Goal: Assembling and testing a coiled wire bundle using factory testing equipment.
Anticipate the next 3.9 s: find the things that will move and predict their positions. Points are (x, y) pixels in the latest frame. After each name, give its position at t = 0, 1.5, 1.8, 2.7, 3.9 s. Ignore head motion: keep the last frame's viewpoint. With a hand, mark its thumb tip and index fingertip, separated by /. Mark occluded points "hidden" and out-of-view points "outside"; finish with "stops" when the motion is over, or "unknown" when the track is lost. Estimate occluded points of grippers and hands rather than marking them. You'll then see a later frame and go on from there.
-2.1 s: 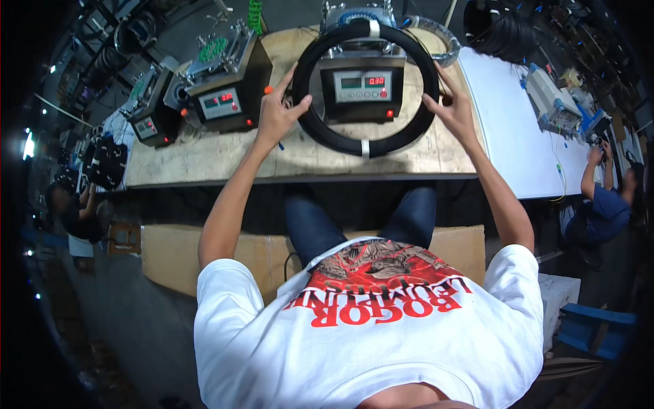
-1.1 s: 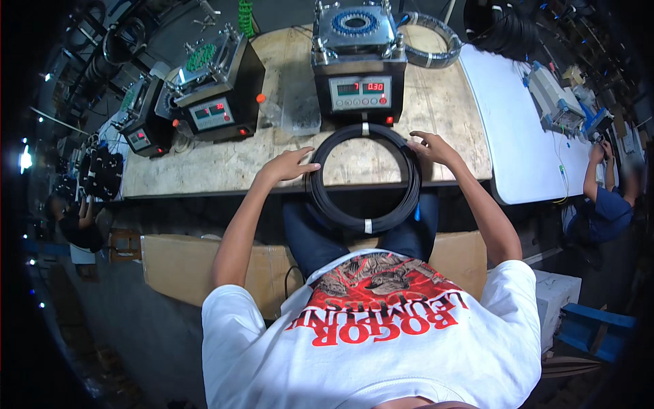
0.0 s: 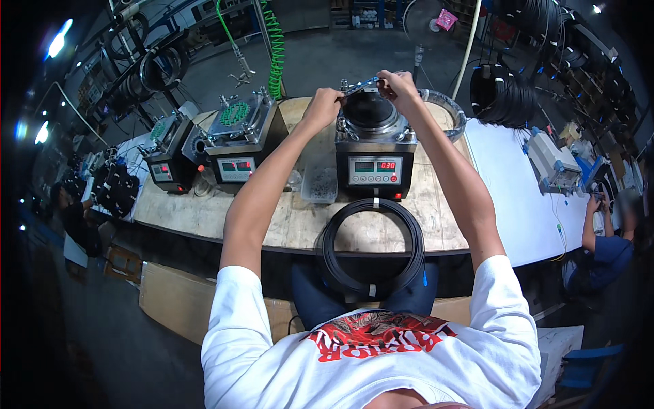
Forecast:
square metal fixture plate with blue ring: (363, 85) (332, 74) stops
metal spray gun with green hose: (244, 69) (244, 69) (245, 65) (299, 47) (354, 48)
left hand: (340, 98)/(343, 92) (255, 63)/(250, 60) (254, 59)/(243, 62) (290, 26)/(297, 33) (308, 57)/(307, 53)
right hand: (378, 73)/(380, 80) (413, 94)/(410, 94) (414, 95)/(412, 96) (394, 91)/(394, 90) (346, 49)/(347, 50)

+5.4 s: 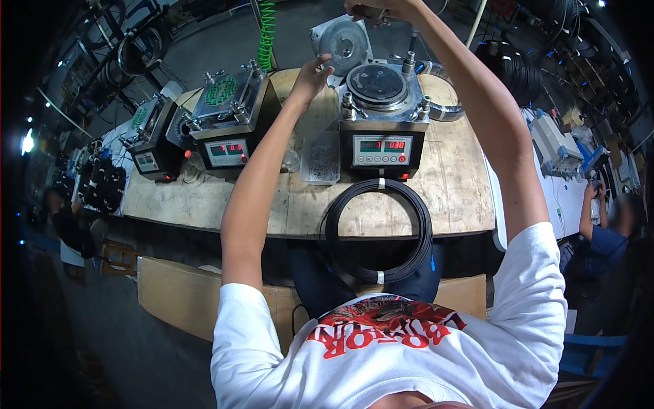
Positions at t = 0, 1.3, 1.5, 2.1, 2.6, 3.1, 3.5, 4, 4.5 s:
metal spray gun with green hose: (372, 13) (388, 30) (378, 38) (384, 36) (389, 18) (389, 23) (360, 28) (258, 10) (237, 29)
black round polishing pad: (376, 82) (360, 54) (341, 60) (338, 61) (379, 85) stops
left hand: (326, 73)/(323, 62) (352, 76)/(358, 64) (340, 75)/(339, 58) (344, 74)/(342, 48) (366, 100)/(381, 92) (359, 95)/(373, 89) (311, 31)/(320, 27) outside (239, 7)/(239, 12)
right hand: (343, 4)/outside (363, 22)/(360, 25) (356, 28)/(360, 35) (356, 25)/(361, 32) (374, 13)/(368, 10) (366, 11)/(365, 15) (338, 15)/(334, 22) (379, 50)/(371, 41) (417, 67)/(409, 49)

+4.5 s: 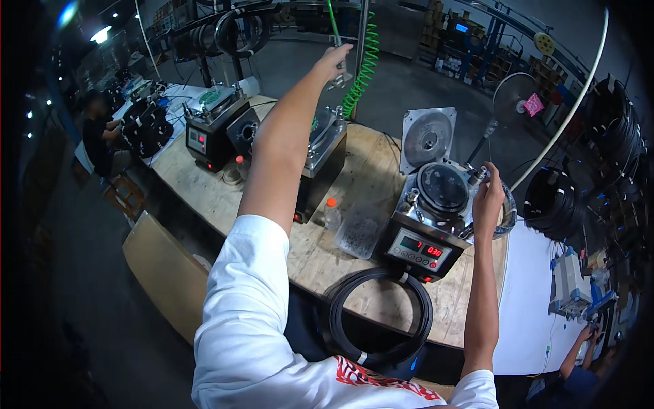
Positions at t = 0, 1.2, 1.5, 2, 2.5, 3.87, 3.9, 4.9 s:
metal spray gun with green hose: (340, 66) (346, 85) (349, 94) stops
clear plastic bottle with orange cap: (332, 215) (328, 207) (370, 160) (490, 172) (469, 199) (473, 174) (475, 171) (333, 203)
left hand: (351, 45)/(348, 49) (335, 212)/(326, 196) (379, 166)/(367, 145) (479, 175)/(470, 149) (416, 157)/(410, 142) (430, 156)/(423, 148) (439, 162)/(431, 152) (344, 205)/(332, 195)
right hand: (488, 185)/(488, 166) (481, 176)/(485, 160) (479, 182)/(485, 166) (473, 180)/(489, 161) (481, 189)/(473, 176) (459, 188)/(470, 163) (458, 185)/(471, 161) (484, 175)/(483, 164)

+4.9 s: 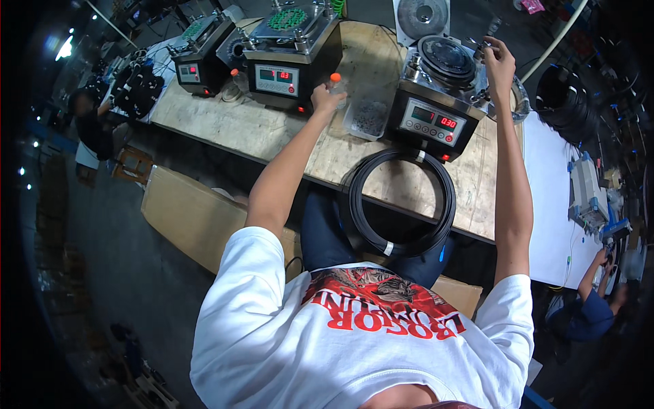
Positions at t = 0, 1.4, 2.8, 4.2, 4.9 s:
square metal fixture plate with blue ring: (422, 14) (460, 20) (448, 55) stops
clear plastic bottle with orange cap: (335, 89) (343, 99) stops
left hand: (348, 93)/(334, 86) (431, 25)/(445, 13) (422, 56)/(414, 39) (445, 32)/(437, 16) (414, 41)/(417, 25)
right hand: (487, 48)/(485, 39) (473, 24)/(466, 33) (475, 67)/(478, 64) (459, 38)/(468, 36) (487, 69)/(490, 59)

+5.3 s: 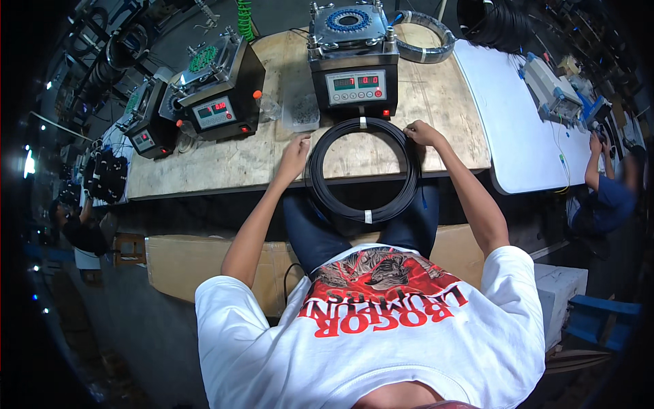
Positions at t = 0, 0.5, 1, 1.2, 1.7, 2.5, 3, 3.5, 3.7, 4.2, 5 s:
black coiled cable with blue connectors: (363, 170) (363, 172) (363, 171) (363, 170) (363, 161) (362, 152) (360, 151) (355, 154) (346, 155) (342, 161) (345, 162)
left hand: (306, 142)/(308, 141) (306, 158)/(306, 148) (306, 165)/(309, 153) (304, 159)/(310, 153) (324, 125)/(323, 122) (365, 140)/(367, 133) (363, 143)/(367, 138) (361, 142)/(363, 138) (319, 115)/(319, 113) (313, 128)/(315, 118) (310, 123)/(310, 118)
right hand: (404, 129)/(404, 128) (412, 144)/(408, 142) (420, 177)/(418, 147) (425, 172)/(417, 155) (411, 114)/(404, 111) (372, 113)/(365, 110) (372, 118)/(364, 115) (375, 131)/(368, 128) (379, 128)/(371, 129) (389, 125)/(382, 126) (387, 131)/(382, 131)

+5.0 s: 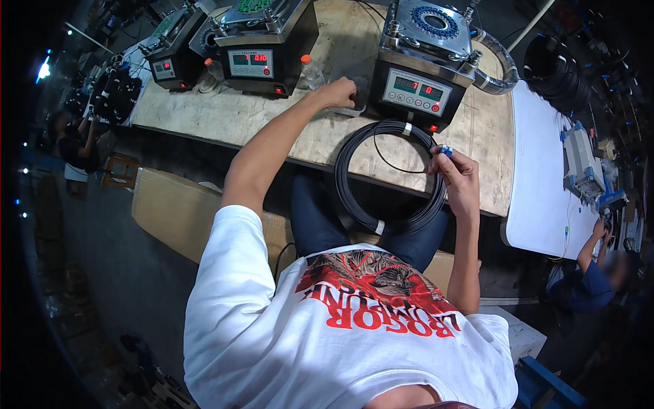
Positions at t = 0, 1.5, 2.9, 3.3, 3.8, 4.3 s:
left hand: (352, 105)/(354, 100) (357, 95)/(364, 92) (421, 127)/(428, 125) (424, 133)/(431, 131) (421, 125)/(433, 119) (348, 107)/(351, 99)
right hand: (440, 156)/(432, 152) (438, 150)/(428, 147) (426, 148)/(415, 149) (427, 148)/(419, 157) (432, 145)/(421, 147) (443, 151)/(435, 149)

